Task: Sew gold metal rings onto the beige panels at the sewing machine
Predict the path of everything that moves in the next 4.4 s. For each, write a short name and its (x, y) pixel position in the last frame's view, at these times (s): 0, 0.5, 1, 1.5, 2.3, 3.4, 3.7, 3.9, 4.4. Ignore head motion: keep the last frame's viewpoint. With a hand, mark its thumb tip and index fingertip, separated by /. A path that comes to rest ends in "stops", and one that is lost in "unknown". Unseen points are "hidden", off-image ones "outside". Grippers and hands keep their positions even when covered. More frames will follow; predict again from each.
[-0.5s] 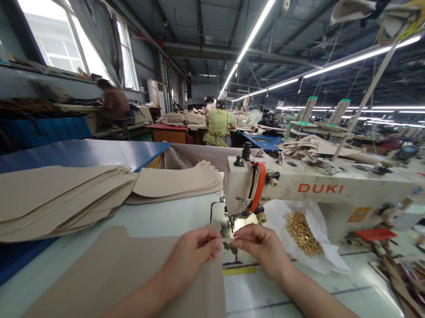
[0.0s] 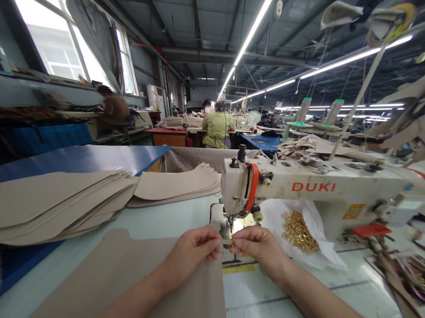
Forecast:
gold metal ring: (232, 242) (229, 246) (224, 243) (221, 242) (219, 244) (224, 241) (224, 242) (224, 242) (217, 247)
small beige fabric tab: (226, 242) (225, 244) (221, 242) (217, 244) (218, 247) (220, 243) stops
left hand: (223, 243)/(222, 248) (224, 244)/(221, 247) (223, 238)/(219, 244) (224, 244)/(219, 243) (219, 250)/(214, 249) (220, 245)/(218, 241) (222, 245)/(222, 250) (220, 245)/(222, 251) (210, 239)/(214, 235)
right hand: (234, 243)/(232, 240) (235, 243)/(230, 236) (223, 242)/(225, 243) (221, 240)/(224, 242) (225, 247)/(226, 256) (224, 245)/(226, 250) (227, 245)/(226, 251) (228, 245)/(225, 253) (229, 249)/(228, 258)

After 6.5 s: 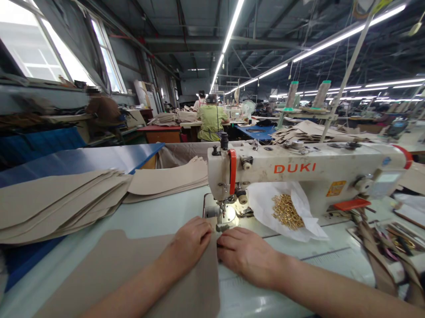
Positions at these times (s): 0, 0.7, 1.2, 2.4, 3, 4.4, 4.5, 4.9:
beige panel: (136, 272) (139, 268) (142, 267) (137, 268) (161, 242) (160, 246) (160, 245) (160, 241)
left hand: (207, 232)/(211, 240) (212, 229)/(214, 236) (214, 228)/(215, 235) (213, 229)/(219, 232) (222, 215)/(227, 218) (218, 221)/(226, 217) stops
right hand: (219, 261)/(219, 258) (214, 258)/(217, 261) (214, 258)/(219, 260) (216, 247)/(217, 243) (224, 230)/(224, 229) (225, 238)/(228, 238) (225, 238)/(228, 238) (226, 234)/(227, 234)

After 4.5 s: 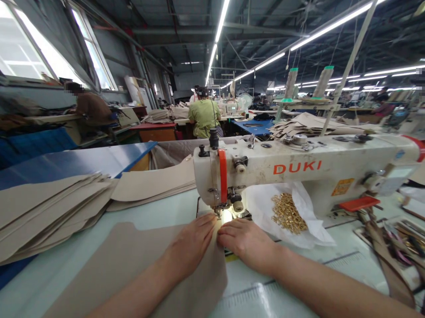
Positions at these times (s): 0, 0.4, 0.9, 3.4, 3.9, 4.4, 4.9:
beige panel: (143, 265) (143, 260) (147, 258) hidden (157, 184) stops
right hand: (221, 249)/(224, 248) (221, 244)/(223, 243) (221, 243)/(222, 242) (209, 259)/(200, 257) (214, 260)/(200, 261) (216, 260)/(201, 263) (214, 268)/(201, 253)

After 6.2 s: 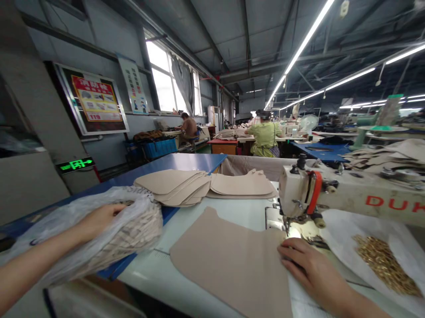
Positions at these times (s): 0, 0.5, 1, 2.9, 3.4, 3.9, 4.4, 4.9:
beige panel: (229, 261) (230, 256) (228, 249) (224, 234) stops
gold metal ring: hidden hidden hidden hidden (316, 239) (277, 233) stops
small beige fabric tab: hidden hidden hidden (266, 218) (273, 231) stops
right hand: (285, 259)/(276, 254) (285, 259)/(276, 255) (284, 257)/(277, 252) (344, 223)/(343, 218) (328, 248)/(317, 245) (276, 234)/(276, 233) (278, 236)/(276, 235) (276, 233)/(277, 236)

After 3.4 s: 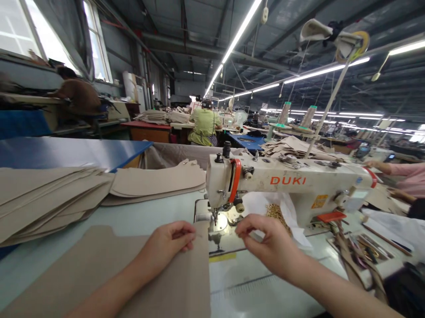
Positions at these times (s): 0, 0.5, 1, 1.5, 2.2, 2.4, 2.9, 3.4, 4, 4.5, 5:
gold metal ring: (236, 231) (202, 236) (203, 240) (200, 239) (198, 236) (197, 235) (200, 238) (202, 235) stops
left hand: (196, 235)/(196, 237) (196, 236)/(195, 238) (202, 242)/(197, 242) (202, 231)/(196, 233) (196, 244)/(194, 243) (192, 244)/(192, 242) (197, 242)/(195, 241) (201, 237)/(198, 235) (198, 238)/(196, 238) stops
right hand: (246, 236)/(237, 237) (200, 238)/(201, 236) (203, 240)/(200, 239) (199, 238)/(202, 239) (198, 246)/(197, 239) (199, 253)/(196, 238) (204, 240)/(204, 245) (206, 237)/(207, 242) (204, 239)/(207, 237) (205, 238)/(203, 244) (207, 238)/(205, 241)

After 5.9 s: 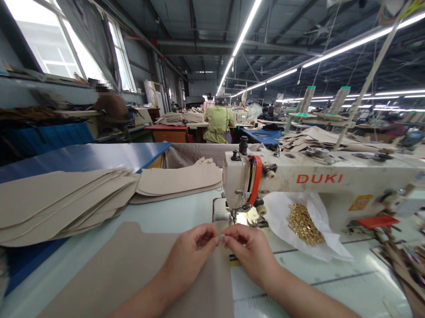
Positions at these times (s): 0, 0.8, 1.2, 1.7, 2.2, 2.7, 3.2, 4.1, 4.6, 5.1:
beige panel: (141, 272) (141, 272) (140, 281) (138, 297) (142, 294) (143, 289) (147, 285) (147, 284) (150, 278) (149, 280)
small beige fabric tab: (220, 238) (225, 234) (230, 233) (224, 236) (227, 235) (228, 236) (228, 234) hidden hidden hidden
left hand: (220, 239)/(220, 244) (217, 236)/(218, 236) (212, 244)/(216, 233) (216, 241)/(220, 242) (220, 238)/(224, 246) (220, 238)/(226, 244) (220, 237)/(226, 244) (222, 237)/(226, 246) (225, 236)/(228, 243) (226, 236)/(227, 244)
right hand: (226, 239)/(222, 245) (231, 235)/(229, 243) (230, 233)/(233, 237) (224, 239)/(224, 240) (227, 235)/(226, 242) (235, 242)/(230, 244) (233, 246)/(232, 247) (228, 269)/(233, 269) stops

